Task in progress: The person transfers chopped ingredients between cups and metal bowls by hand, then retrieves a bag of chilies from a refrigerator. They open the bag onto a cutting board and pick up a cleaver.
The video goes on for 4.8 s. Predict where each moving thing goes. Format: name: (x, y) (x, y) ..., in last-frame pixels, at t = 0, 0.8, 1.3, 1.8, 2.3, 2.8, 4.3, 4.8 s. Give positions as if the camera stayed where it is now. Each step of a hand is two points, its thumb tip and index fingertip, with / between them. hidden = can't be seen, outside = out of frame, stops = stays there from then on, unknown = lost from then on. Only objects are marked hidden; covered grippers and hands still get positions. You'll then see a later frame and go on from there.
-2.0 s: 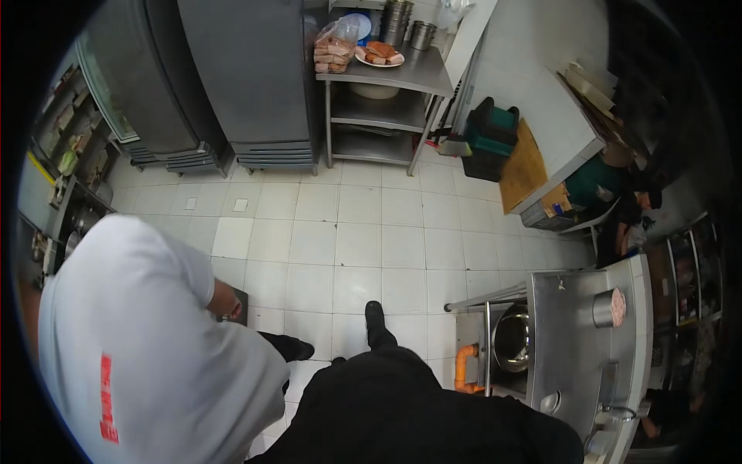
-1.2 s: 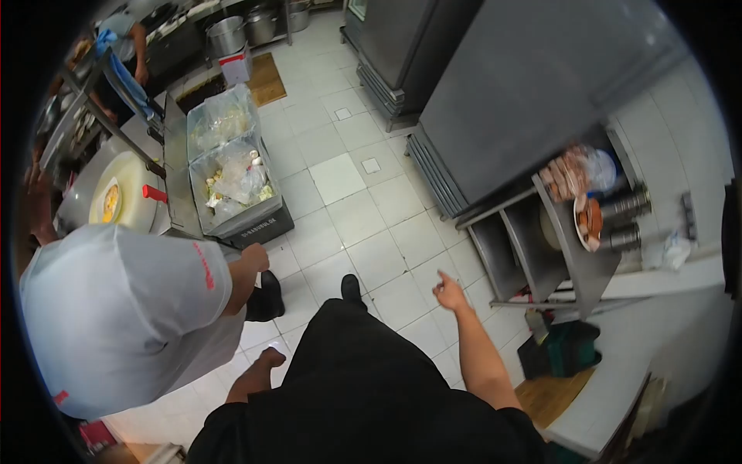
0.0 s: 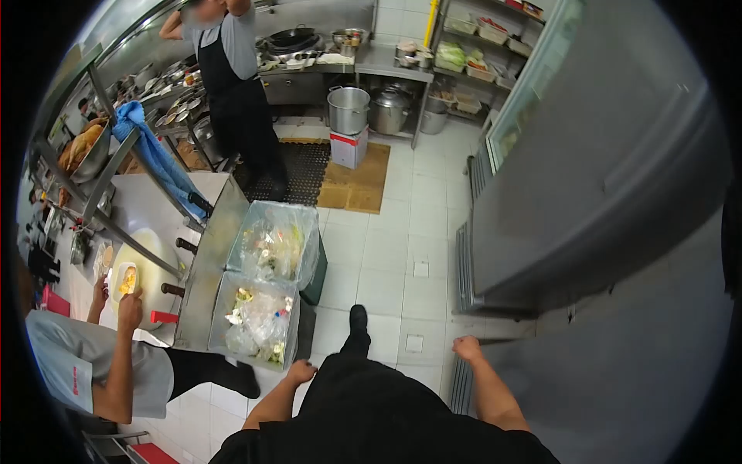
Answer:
glass refrigerator door: (533, 87) (533, 87) (533, 87) (543, 53) (555, 57) (517, 40) (514, 30) (514, 30)
clear plastic bag of red chilies: hidden hidden hidden hidden hidden (553, 14) (609, 43) (604, 41)
left hand: (316, 369)/(311, 367) (353, 193)/(350, 187) (337, 215)/(332, 215) (373, 152)/(367, 155) (418, 120)/(413, 123) (459, 128)/(458, 121) (459, 98)/(455, 99) (467, 101)/(462, 103)
right hand: (455, 341)/(456, 345) (511, 131)/(512, 130) (547, 80)/(558, 85) (586, 85)/(592, 97) (588, 83)/(582, 88) (514, 53)/(516, 51) (606, 29)/(609, 30) (603, 31)/(602, 33)

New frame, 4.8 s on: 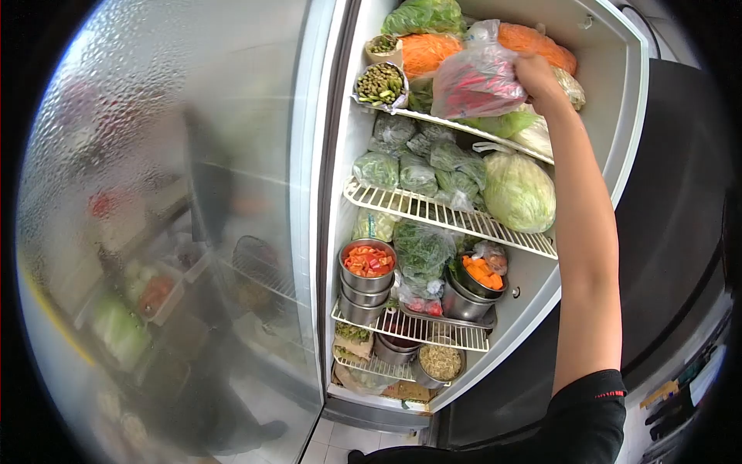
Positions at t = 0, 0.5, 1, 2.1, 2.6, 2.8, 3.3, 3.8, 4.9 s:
clear plastic bag of red chilies: (478, 79) (531, 232) outside hidden hidden hidden hidden hidden hidden
left hand: (289, 444)/(280, 444) (326, 444)/(316, 445) (512, 455)/(521, 452) unknown
right hand: (515, 62)/(503, 65) (582, 215)/(572, 202) outside unknown

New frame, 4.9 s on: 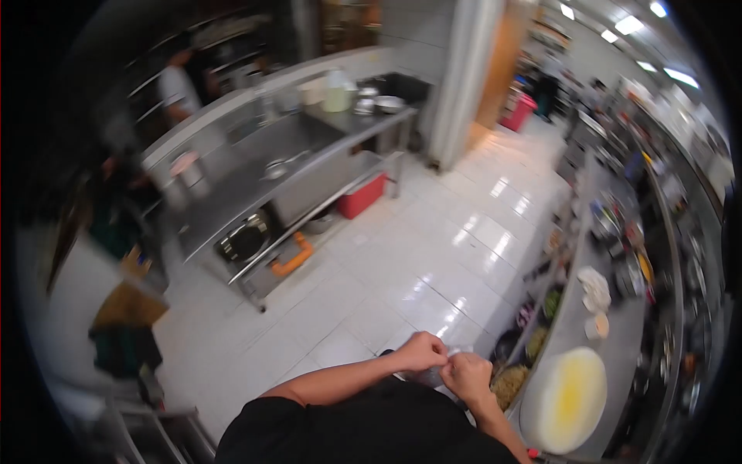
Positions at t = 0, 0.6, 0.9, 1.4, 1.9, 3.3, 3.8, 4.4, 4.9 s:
clear plastic bag of red chilies: (436, 371) (483, 333) (524, 325) (581, 315) (582, 321) (591, 326) (591, 331) (599, 329) (605, 325)
left hand: (444, 360)/(442, 357) (492, 326)/(492, 327) (536, 325)/(532, 323) (589, 316)/(586, 316) (590, 326)/(592, 329) (584, 331)/(588, 335) (595, 326)/(597, 326) (599, 319)/(601, 321) (613, 316)/(613, 317)
right hand: (449, 364)/(453, 363) (501, 332)/(497, 332) (541, 328)/(543, 328) (600, 317)/(600, 319) (596, 328)/(597, 330) (606, 324)/(611, 322) (593, 327)/(598, 332) (599, 335)/(599, 338) (607, 334)/(604, 338)

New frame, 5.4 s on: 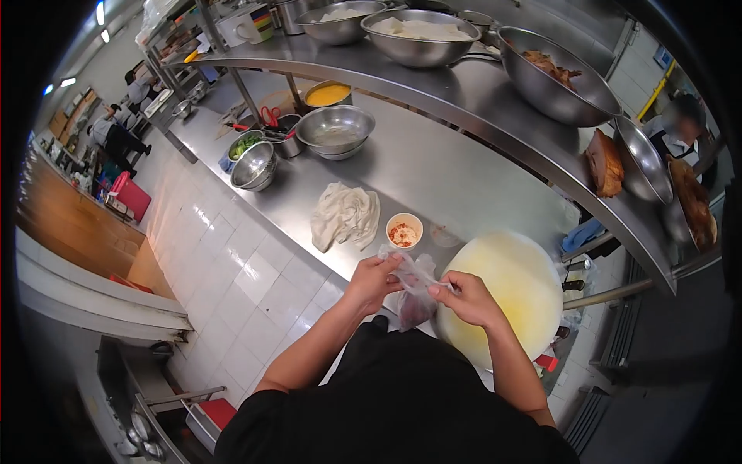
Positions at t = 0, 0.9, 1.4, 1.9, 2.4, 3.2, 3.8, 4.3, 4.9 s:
clear plastic bag of red chilies: (414, 290) (402, 284) (400, 281) (399, 276) (405, 273) stops
left hand: (400, 255)/(408, 261) (377, 265)/(385, 272) (379, 261)/(388, 270) (389, 276)/(381, 262) (401, 285)/(397, 266) (394, 273)/(391, 267) (404, 280)/(401, 272) (401, 279)/(397, 269) (408, 286)/(402, 281)
right hand: (432, 289)/(441, 292) (440, 259)/(431, 261) (407, 287)/(401, 281) (415, 289)/(409, 257) (412, 279)/(413, 269) (421, 273)/(422, 267) (421, 272)/(419, 266) (410, 279)/(410, 270) (411, 286)/(413, 280)

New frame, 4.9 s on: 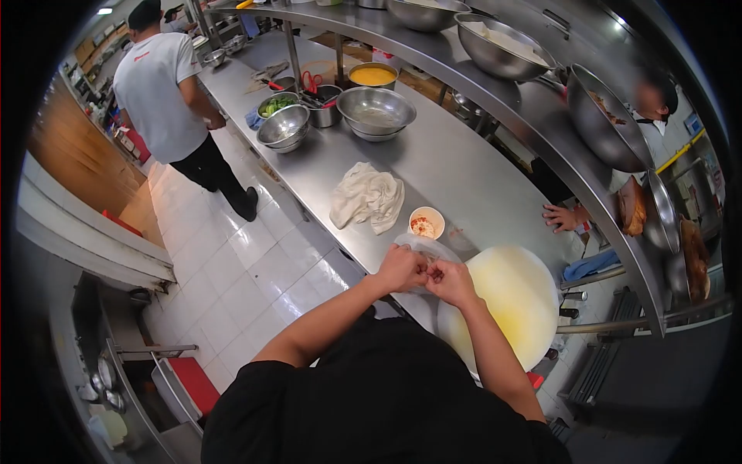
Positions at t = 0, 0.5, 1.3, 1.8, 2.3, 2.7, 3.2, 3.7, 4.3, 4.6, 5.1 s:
clear plastic bag of red chilies: (427, 262) (428, 262) (419, 264) (420, 268) (426, 273) (422, 265) (419, 268) (528, 265) (514, 292) (534, 289) (532, 288)
left hand: (423, 279)/(418, 273) (423, 278)/(418, 276) (426, 274)/(419, 273) (419, 269)/(415, 268) (419, 276)/(418, 271) (415, 257)/(410, 255) (407, 254)/(405, 250) (528, 276)/(534, 269) (512, 286)/(497, 272) (526, 277)/(520, 264) (535, 266)/(524, 255)
right hand: (427, 280)/(430, 274) (429, 283)/(435, 279) (426, 278)/(431, 272) (440, 273)/(440, 270) (453, 264)/(450, 256) (439, 273)/(441, 265) (447, 268)/(446, 260) (543, 293)/(545, 291) (535, 282)/(530, 287) (555, 280)/(559, 278) (560, 277)/(562, 277)

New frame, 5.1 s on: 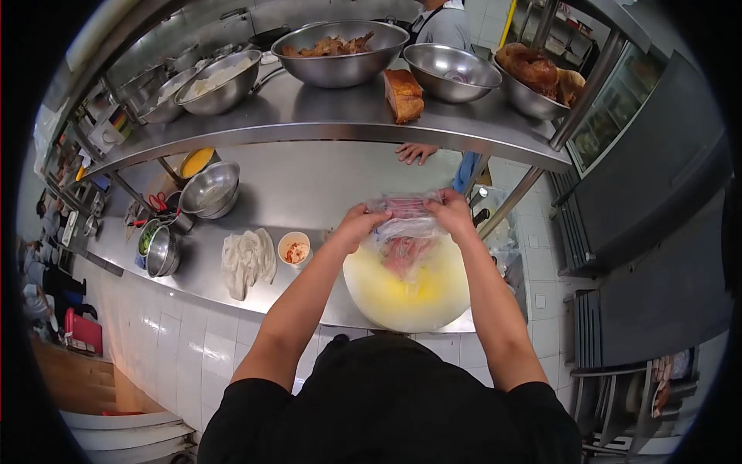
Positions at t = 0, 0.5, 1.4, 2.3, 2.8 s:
dark-handled cleaver: (478, 218) (478, 218) (478, 218) (487, 264) (500, 246)
left hand: (390, 212)/(381, 209) (406, 268)/(393, 223) (380, 229)/(383, 207) (406, 291)/(403, 262) (402, 290)/(399, 263)
right hand: (423, 201)/(430, 198) (427, 255)/(428, 222) (434, 233)/(433, 210) (490, 265)/(498, 259) (503, 244)/(507, 245)

